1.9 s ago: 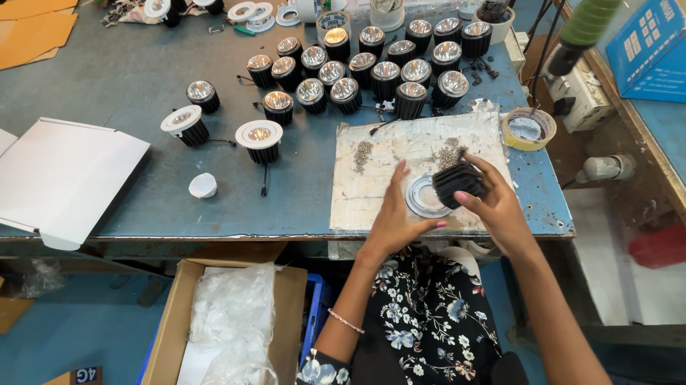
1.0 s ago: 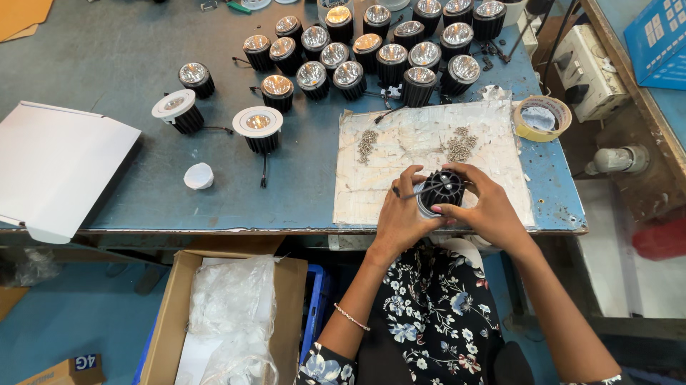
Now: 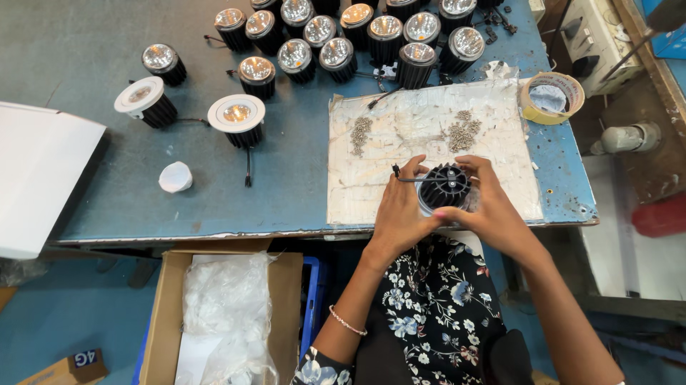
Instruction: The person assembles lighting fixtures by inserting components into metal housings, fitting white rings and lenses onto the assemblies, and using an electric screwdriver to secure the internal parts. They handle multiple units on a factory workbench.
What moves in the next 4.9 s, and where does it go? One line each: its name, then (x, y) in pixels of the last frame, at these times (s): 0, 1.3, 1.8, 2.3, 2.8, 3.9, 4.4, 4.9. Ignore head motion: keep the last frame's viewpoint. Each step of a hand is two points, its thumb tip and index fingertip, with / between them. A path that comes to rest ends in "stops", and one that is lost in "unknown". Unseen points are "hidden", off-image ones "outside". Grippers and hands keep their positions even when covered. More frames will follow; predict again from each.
white trim ring: (437, 200) (440, 182) stops
left hand: (451, 218)/(420, 157) (444, 215)/(435, 170) stops
right hand: (439, 214)/(461, 162) (448, 219)/(452, 174) stops

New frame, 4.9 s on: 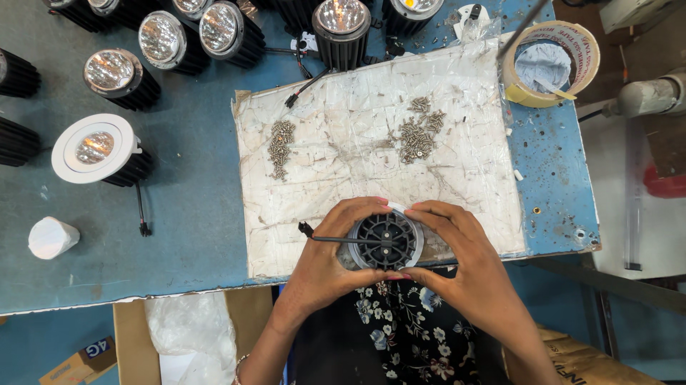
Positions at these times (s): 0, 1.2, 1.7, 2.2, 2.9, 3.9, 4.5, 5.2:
black finned lamp module with cable: (385, 241) (387, 246) (389, 258) (391, 263) (384, 261) stops
white trim ring: (386, 242) (387, 246) (388, 262) (390, 268) (383, 267) stops
small silver screw: hidden hidden hidden hidden (192, 228) outside outside (428, 379)
left hand: (390, 280)/(387, 211) (397, 294)/(383, 201) (357, 187)/(365, 173) (392, 174)/(391, 169) (203, 239)/(192, 241) outside/(381, 365) outside/(400, 362) (428, 379)/(401, 350)
right hand: (405, 277)/(409, 214) (404, 284)/(412, 219) (431, 273)/(420, 224) (433, 271)/(426, 229) (565, 205)/(566, 184) unknown

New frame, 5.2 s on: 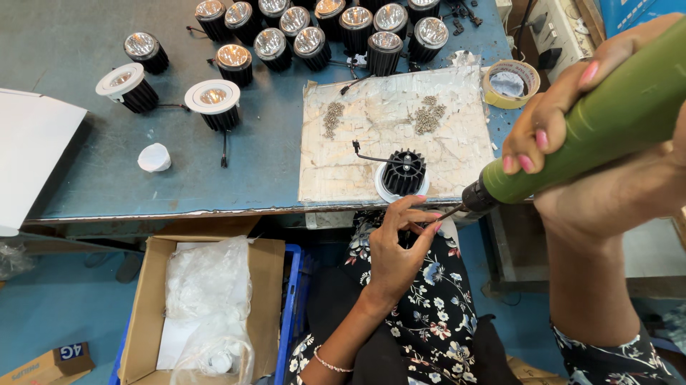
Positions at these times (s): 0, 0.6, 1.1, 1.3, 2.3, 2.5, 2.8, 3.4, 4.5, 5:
white trim ring: (402, 185) (402, 185) (413, 186) stops
green electric screwdriver: (595, 120) (599, 76) (553, 36) (542, 39) (520, 43) (517, 42) (505, 40) (477, 38) (480, 41) (473, 42)
small silver screw: (438, 219) (443, 190) (469, 149) (470, 146) hidden hidden hidden hidden hidden hidden
left hand: (438, 225)/(422, 197) (438, 201)/(425, 180) (416, 185)/(415, 141) (412, 183)/(418, 144) (410, 184)/(417, 144) (408, 183)/(417, 145) (411, 183)/(417, 145) (414, 184)/(414, 155) stops
right hand: outside/(577, 115) outside/(571, 69) (564, 27)/(514, 40) (542, 27)/(498, 50) (511, 43)/(472, 73) (506, 43)/(470, 79) (491, 44)/(462, 84) (464, 62)/(447, 70) (466, 63)/(448, 78) (459, 67)/(441, 80)

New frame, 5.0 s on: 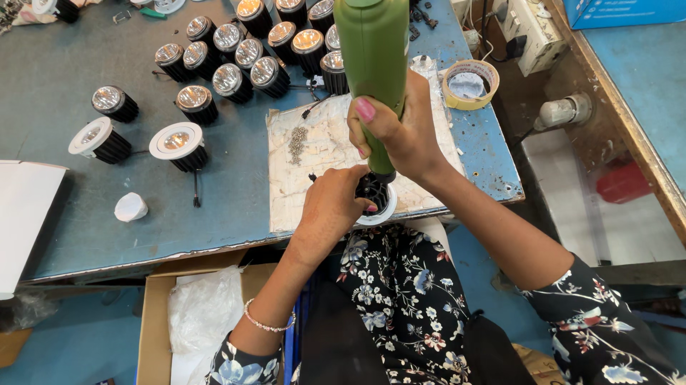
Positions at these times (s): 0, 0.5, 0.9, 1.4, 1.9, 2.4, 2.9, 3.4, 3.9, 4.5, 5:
green electric screwdriver: (375, 73) (380, 72) (407, 72) (406, 71) (486, 69) (537, 61) (562, 69) (500, 148) (449, 173) (454, 172) (473, 159)
small silver screw: hidden hidden hidden hidden hidden hidden (388, 110) (378, 243) (373, 243) (380, 239) (374, 254)
left hand: (372, 208)/(369, 174) (373, 208)/(370, 170) (371, 207)/(370, 169) (373, 205)/(370, 168) (366, 130)/(364, 128) (375, 123)/(367, 114) (384, 106)/(385, 108) (373, 248)/(372, 226) (372, 249)/(361, 217) (380, 248)/(373, 218) (386, 250)/(377, 223)
right hand: (358, 104)/(357, 112) (367, 99)/(362, 110) (396, 95)/(375, 95) (388, 78)/(377, 87) (532, 11)/(472, 40) (555, 50)/(498, 63) (577, 66)/(511, 81) (592, 147)/(496, 124) (525, 198)/(448, 155) (521, 190)/(452, 154) (557, 172)/(471, 144)

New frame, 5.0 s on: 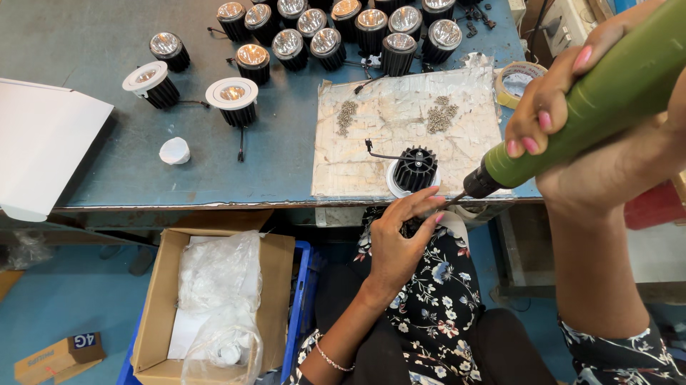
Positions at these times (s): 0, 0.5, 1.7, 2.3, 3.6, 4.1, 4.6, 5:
black finned lamp module with cable: (415, 169) (416, 173) (408, 172) (417, 173) (426, 161) (428, 163) (423, 170) (423, 171)
white trim ring: (413, 182) (416, 187) (413, 188) (423, 177) (431, 173) (432, 175) (428, 181) (428, 182)
green electric screwdriver: (590, 105) (604, 93) (623, 88) (610, 51) (515, 30) (497, 31) (480, 31) (473, 33)
small silver screw: (443, 206) (453, 205) (484, 186) (489, 136) hidden hidden hidden hidden
left hand: (437, 216)/(434, 189) (444, 190)/(388, 163) (433, 196)/(382, 147) (442, 177)/(429, 148) (416, 138)/(408, 136) (420, 131)/(415, 140) (404, 128)/(408, 155) (406, 128)/(411, 157)
right hand: outside/(576, 100) outside/(599, 87) outside/(607, 79) outside/(600, 40) (508, 39)/(475, 50) (487, 46)/(458, 67) (467, 58)/(450, 74) (463, 60)/(446, 72)

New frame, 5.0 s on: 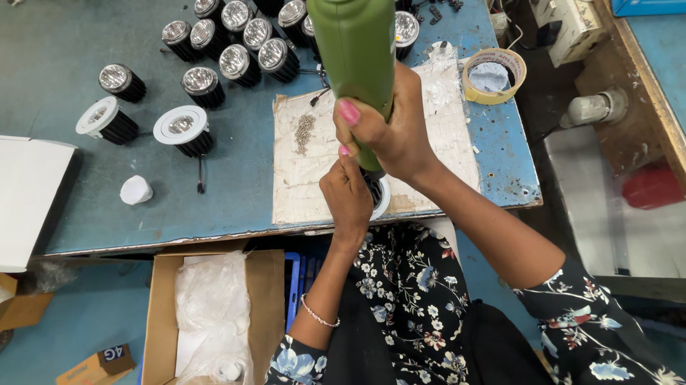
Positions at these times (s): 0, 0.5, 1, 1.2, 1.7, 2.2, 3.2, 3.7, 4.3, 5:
black finned lamp module with cable: (372, 191) (373, 192) (370, 188) (359, 192) (368, 175) (374, 178) (371, 180) (375, 181) (381, 178) (382, 173)
white trim ring: (379, 202) (381, 203) (377, 202) (363, 207) (371, 193) (378, 197) (373, 199) (373, 200) (382, 197) (384, 194)
green electric screwdriver: (358, 66) (366, 75) (399, 72) (458, 38) (518, 96) (486, 126) (421, 119) (393, 120) (394, 107) (416, 80)
left hand: (345, 149)/(361, 174) (346, 150)/(365, 170) (350, 151)/(373, 168) (364, 177)/(365, 156) (382, 190)/(359, 143) (389, 179)/(380, 152) (376, 171)/(381, 160) (376, 150)/(391, 161) (375, 144)/(393, 158) (378, 143)/(394, 151)
right hand: (344, 105)/(344, 109) (352, 111)/(345, 114) (436, 74)/(375, 70) (550, 10)/(448, 35) (576, 63)/(518, 82) (541, 114)/(486, 118) (431, 123)/(425, 106) (368, 120)/(398, 101) (383, 98)/(396, 100) (405, 94)/(410, 80)

